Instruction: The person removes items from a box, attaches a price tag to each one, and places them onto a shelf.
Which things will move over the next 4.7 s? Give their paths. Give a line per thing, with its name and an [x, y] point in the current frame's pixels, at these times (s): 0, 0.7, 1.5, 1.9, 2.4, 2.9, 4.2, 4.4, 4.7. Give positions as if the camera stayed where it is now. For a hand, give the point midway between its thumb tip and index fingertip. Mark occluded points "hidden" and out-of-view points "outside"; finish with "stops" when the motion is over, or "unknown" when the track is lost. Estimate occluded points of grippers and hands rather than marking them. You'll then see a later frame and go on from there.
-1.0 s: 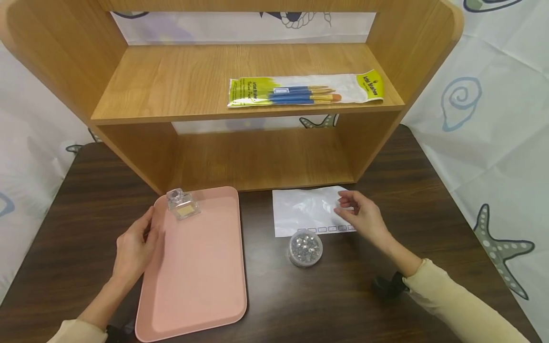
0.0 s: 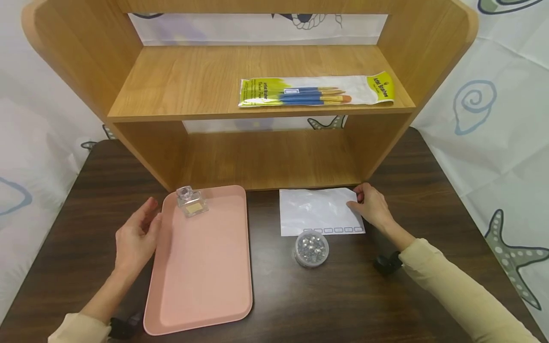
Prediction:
white sheet of price labels: [321, 212] [321, 212] [323, 212] [323, 208] [322, 207] [322, 199] stops
small blue-bordered price sticker: [307, 231] [307, 231] [307, 231] [310, 230] [308, 228] [306, 220] [303, 213] stops
left hand: [150, 207] [255, 199] [275, 199] [277, 199] [275, 197] [271, 196] [296, 209] stops

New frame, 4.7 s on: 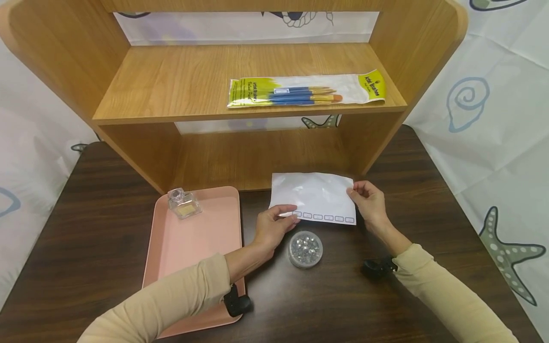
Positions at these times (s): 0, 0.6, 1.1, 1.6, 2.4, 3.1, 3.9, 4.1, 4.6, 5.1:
white sheet of price labels: [313, 198] [315, 199] [312, 199] [314, 202] [317, 210] stops
small blue-bordered price sticker: [297, 214] [297, 215] [296, 216] [297, 218] [290, 218] [306, 228] [306, 264] stops
left hand: [290, 213] [290, 213] [288, 214] [287, 221] [280, 217] [295, 225] [293, 266] stops
right hand: [342, 189] [342, 190] [341, 191] [342, 193] [349, 192] [306, 227] [306, 264] stops

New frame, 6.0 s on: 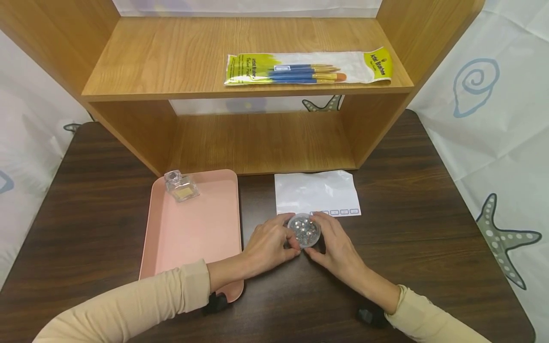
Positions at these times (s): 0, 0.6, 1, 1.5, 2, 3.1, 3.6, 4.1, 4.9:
left hand: [290, 252] [289, 248] [287, 246] [289, 236] [292, 230] stops
right hand: [302, 234] [300, 232] [300, 231] [300, 231] [301, 232] [376, 133] [379, 122] stops

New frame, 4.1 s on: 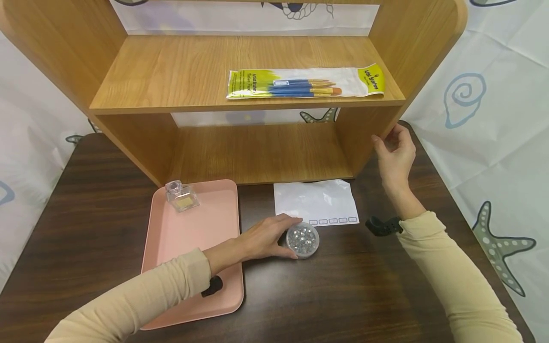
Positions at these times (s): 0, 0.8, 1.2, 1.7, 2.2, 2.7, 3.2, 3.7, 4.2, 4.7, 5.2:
round clear container of silver beads: [303, 240] [303, 240] [302, 241] [302, 220] [300, 185] [299, 173] [297, 165] stops
left hand: [292, 238] [292, 240] [292, 242] [292, 221] [290, 187] [289, 172] [289, 165] [289, 164] stops

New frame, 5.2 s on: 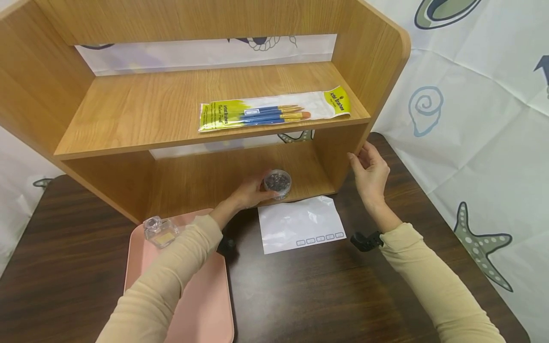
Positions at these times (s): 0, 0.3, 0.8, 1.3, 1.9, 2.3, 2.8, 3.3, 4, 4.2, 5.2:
left hand: [267, 181] [268, 181] [268, 182] [262, 181] [249, 196] [213, 206] [158, 218] [128, 231] [124, 242] stops
right hand: [344, 147] [345, 146] [345, 147] [344, 146] [344, 146] [344, 146] [344, 146] [344, 146] [344, 146] [344, 149] [300, 172]

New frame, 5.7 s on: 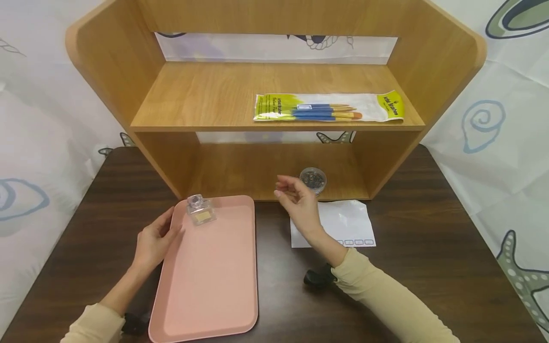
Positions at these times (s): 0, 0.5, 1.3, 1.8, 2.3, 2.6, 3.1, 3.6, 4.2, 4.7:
small glass perfume bottle: [201, 211] [201, 211] [200, 211] [201, 212] [206, 212] [211, 207] [259, 210] [304, 245] [312, 255] [313, 256]
right hand: [270, 185] [219, 199] [192, 203] [191, 202] [196, 202] [206, 198] [257, 199] [303, 235] [309, 246] [311, 249]

